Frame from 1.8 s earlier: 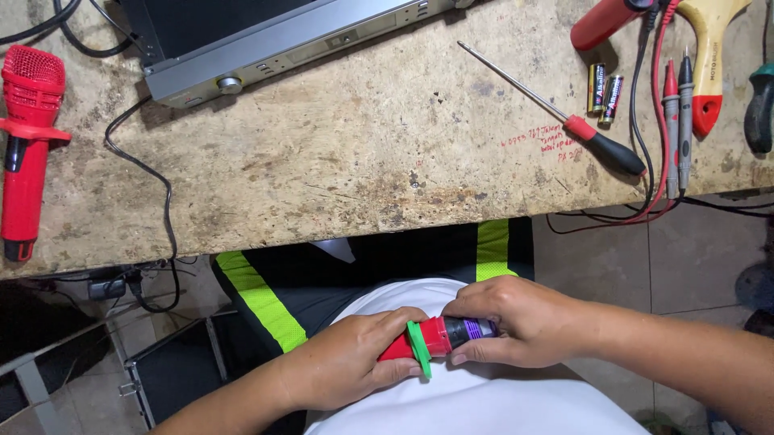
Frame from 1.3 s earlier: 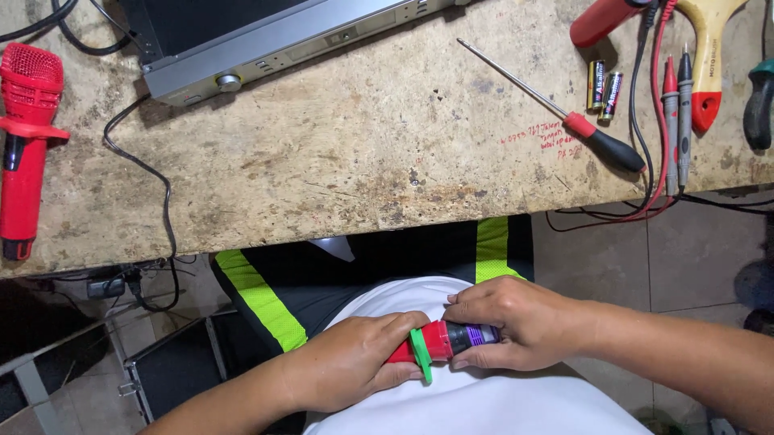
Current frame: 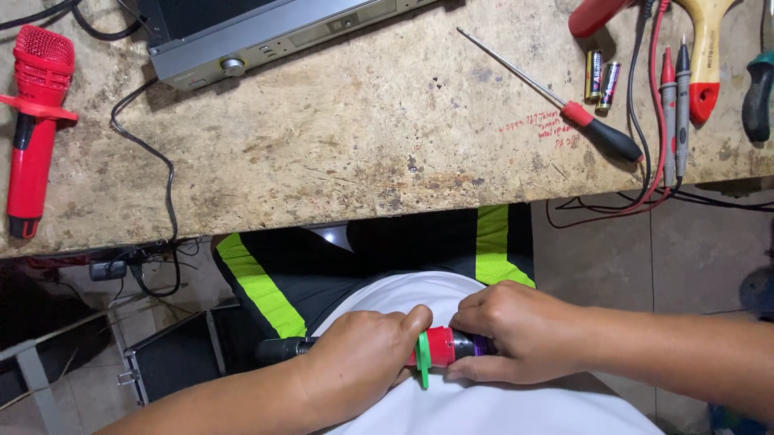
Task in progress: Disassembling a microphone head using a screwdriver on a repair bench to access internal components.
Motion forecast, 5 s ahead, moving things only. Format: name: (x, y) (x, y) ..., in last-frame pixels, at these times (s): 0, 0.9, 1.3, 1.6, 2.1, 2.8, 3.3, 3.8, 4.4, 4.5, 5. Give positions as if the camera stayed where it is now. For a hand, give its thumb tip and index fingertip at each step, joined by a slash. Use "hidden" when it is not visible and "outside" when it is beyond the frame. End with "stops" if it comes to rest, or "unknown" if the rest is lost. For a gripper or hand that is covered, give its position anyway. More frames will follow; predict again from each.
red microphone body with green ring: (375, 349) (357, 303) (312, 146) (308, 140) (313, 145) (315, 153) (321, 151) stops
purple and black microphone capsule: (475, 344) (462, 301) (407, 124) (395, 111) (379, 81) (386, 86) stops
long screwdriver with red and black handle: (561, 105) (561, 105) (561, 105) (561, 105) (560, 117) (508, 191) (492, 194) (488, 199) (484, 205) (487, 200) (484, 208)
left hand: (411, 362)/(409, 333) (390, 311)/(403, 274) (345, 151)/(361, 114) (329, 137)/(347, 103) (345, 150)/(335, 92) (386, 113)/(369, 76) (380, 114)/(370, 80) (384, 107)/(371, 77) stops
right hand: (447, 377)/(477, 347) (434, 329)/(435, 287) (401, 145)/(390, 100) (412, 119)/(407, 71) (578, 147)/(597, 120) (530, 226)/(534, 196) (511, 228)/(515, 196) (505, 234)/(506, 205) (510, 226)/(486, 224) (508, 228)/(494, 212) (493, 227)/(483, 218)

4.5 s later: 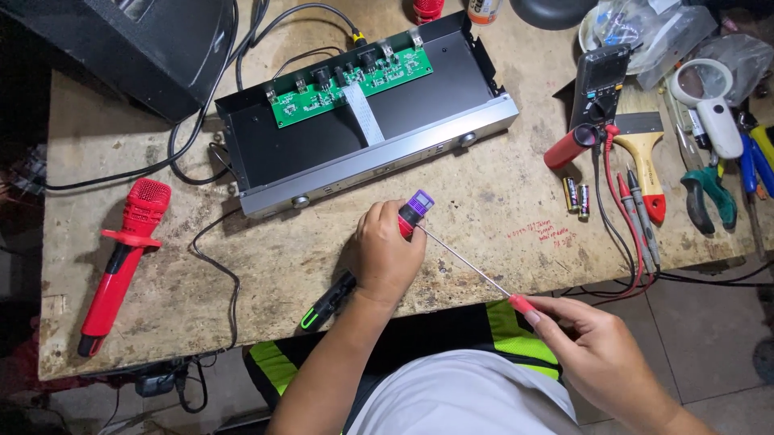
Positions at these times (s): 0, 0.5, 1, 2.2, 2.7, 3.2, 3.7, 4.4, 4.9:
left hand: (419, 222)/(404, 205) (418, 222)/(406, 202) (416, 226)/(406, 203) (421, 223)/(408, 201) (423, 226)/(408, 202) (419, 225)/(422, 223) (416, 224)/(415, 220) (416, 225)/(417, 221) (418, 224)/(422, 225)
right hand: (532, 318)/(516, 305) (519, 318)/(507, 310) (517, 316)/(516, 294) (508, 297)/(500, 292) (500, 284)/(491, 298) (486, 281)/(483, 291) (484, 280)/(482, 283) (482, 270)/(480, 277) (484, 270)/(478, 277)

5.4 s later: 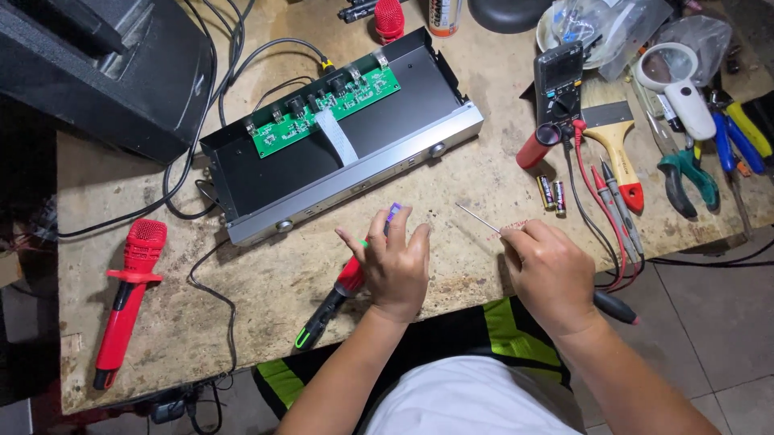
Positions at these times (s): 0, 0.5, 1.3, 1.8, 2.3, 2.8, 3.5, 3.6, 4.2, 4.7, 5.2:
red microphone body with green ring: (351, 277) (360, 275) (352, 302) (370, 311) (369, 308) (370, 308) (385, 310) stops
purple and black microphone capsule: (393, 215) (398, 217) (366, 229) (374, 235) (378, 233) (379, 234) (397, 242) stops
long screwdriver with red and black handle: (549, 263) (545, 228) (527, 214) (535, 225) (502, 280) (500, 281) (524, 288) (520, 291) (519, 280) (523, 272) (520, 266)
left hand: (424, 226)/(424, 231) (410, 236)/(383, 218) (362, 249)/(381, 243) (362, 244)/(398, 248) (364, 243)/(395, 243) (367, 242)/(396, 244) (390, 253)/(406, 260) (388, 253)/(403, 254) stops
right hand: (504, 244)/(504, 240) (505, 219)/(502, 213) (526, 230)/(527, 209) (552, 246)/(549, 228) (525, 301)/(511, 280) (524, 302)/(509, 279) (544, 304)/(527, 295) (539, 304)/(525, 296) (535, 295)/(524, 283) (536, 281)/(524, 267) (550, 269)/(532, 270)

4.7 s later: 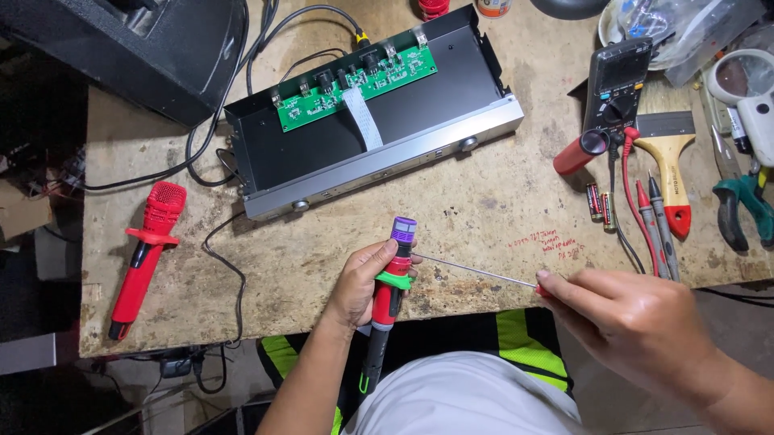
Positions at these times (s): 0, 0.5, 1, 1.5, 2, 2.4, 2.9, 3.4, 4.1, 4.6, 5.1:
red microphone body with green ring: (386, 304) (388, 304) (390, 304) (391, 302) (390, 303) (391, 302) (393, 301) (397, 298) (409, 289) (404, 291) (389, 357)
purple and black microphone capsule: (403, 233) (403, 232) (407, 233) (405, 229) (405, 229) (406, 229) (407, 227) (409, 223) (427, 215) (420, 216) (455, 327)
long screwdriver with red and black handle: (536, 288) (534, 281) (539, 275) (542, 279) (541, 273) (544, 277) (546, 273) (543, 264) (551, 254) (567, 226) (557, 222)
left hand: (394, 244)/(412, 248) (395, 242)/(414, 244) (400, 242)/(417, 243) (400, 240)/(416, 243) (399, 235)/(415, 242) (401, 235)/(415, 241) (403, 233)/(417, 243) (405, 229)/(418, 237) (416, 222)/(422, 207) (411, 224)/(427, 222) (446, 356)/(437, 342)
right hand: (549, 299)/(539, 283) (567, 288)/(547, 286) (562, 273)/(542, 278) (523, 266)/(515, 282) (509, 272)/(515, 282) (509, 271)/(511, 281) (502, 267)/(502, 275) (501, 261)/(495, 263) (510, 244)/(502, 246) (534, 218)/(528, 208) (458, 348)/(449, 314)

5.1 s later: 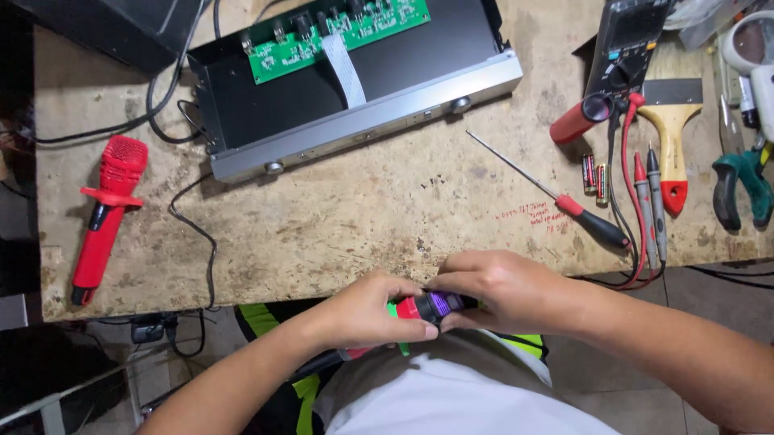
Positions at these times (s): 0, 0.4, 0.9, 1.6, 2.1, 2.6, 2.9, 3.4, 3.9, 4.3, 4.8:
red microphone body with green ring: (369, 334) (372, 362) (374, 369) (376, 365) (373, 361) (371, 361) (366, 349) (352, 323) (341, 318) (334, 324) (320, 366)
purple and black microphone capsule: (439, 304) (438, 346) (443, 355) (447, 349) (448, 342) (451, 340) (461, 299) (457, 274) (454, 276) (447, 292) (431, 354)
left hand: (428, 334)/(420, 319) (430, 375)/(414, 372) (435, 385)/(422, 380) (439, 379)/(419, 372) (439, 371)/(445, 354) (437, 372)/(442, 360) (425, 334)/(440, 293) (412, 320)/(423, 279) (396, 332)/(413, 292) (377, 353)/(399, 315) (348, 406)/(372, 369)
right hand: (440, 325)/(434, 291) (437, 367)/(421, 336) (441, 374)/(432, 347) (448, 368)/(431, 336) (447, 358)/(435, 326) (450, 355)/(442, 332) (458, 316)/(445, 289) (455, 294)/(439, 262) (456, 295)/(434, 265) (452, 311)/(428, 283) (443, 384)/(409, 352)

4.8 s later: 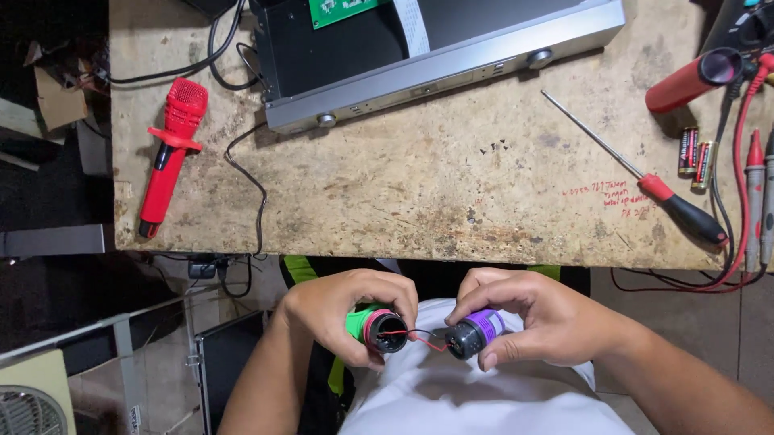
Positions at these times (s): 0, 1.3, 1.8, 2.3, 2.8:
red microphone body with green ring: (358, 326) (367, 238) (379, 188) (373, 181) (370, 180)
purple and black microphone capsule: (474, 332) (495, 194) (483, 128) (476, 128) (477, 123)
left hand: (382, 368)/(410, 337) (418, 263)/(413, 219) (429, 191)/(420, 157) (421, 189)/(415, 155) (420, 186)/(414, 134)
right hand: (484, 364)/(450, 326) (487, 220)/(482, 182) (485, 147)/(483, 116) (479, 143)/(473, 115) (527, 154)/(519, 113)

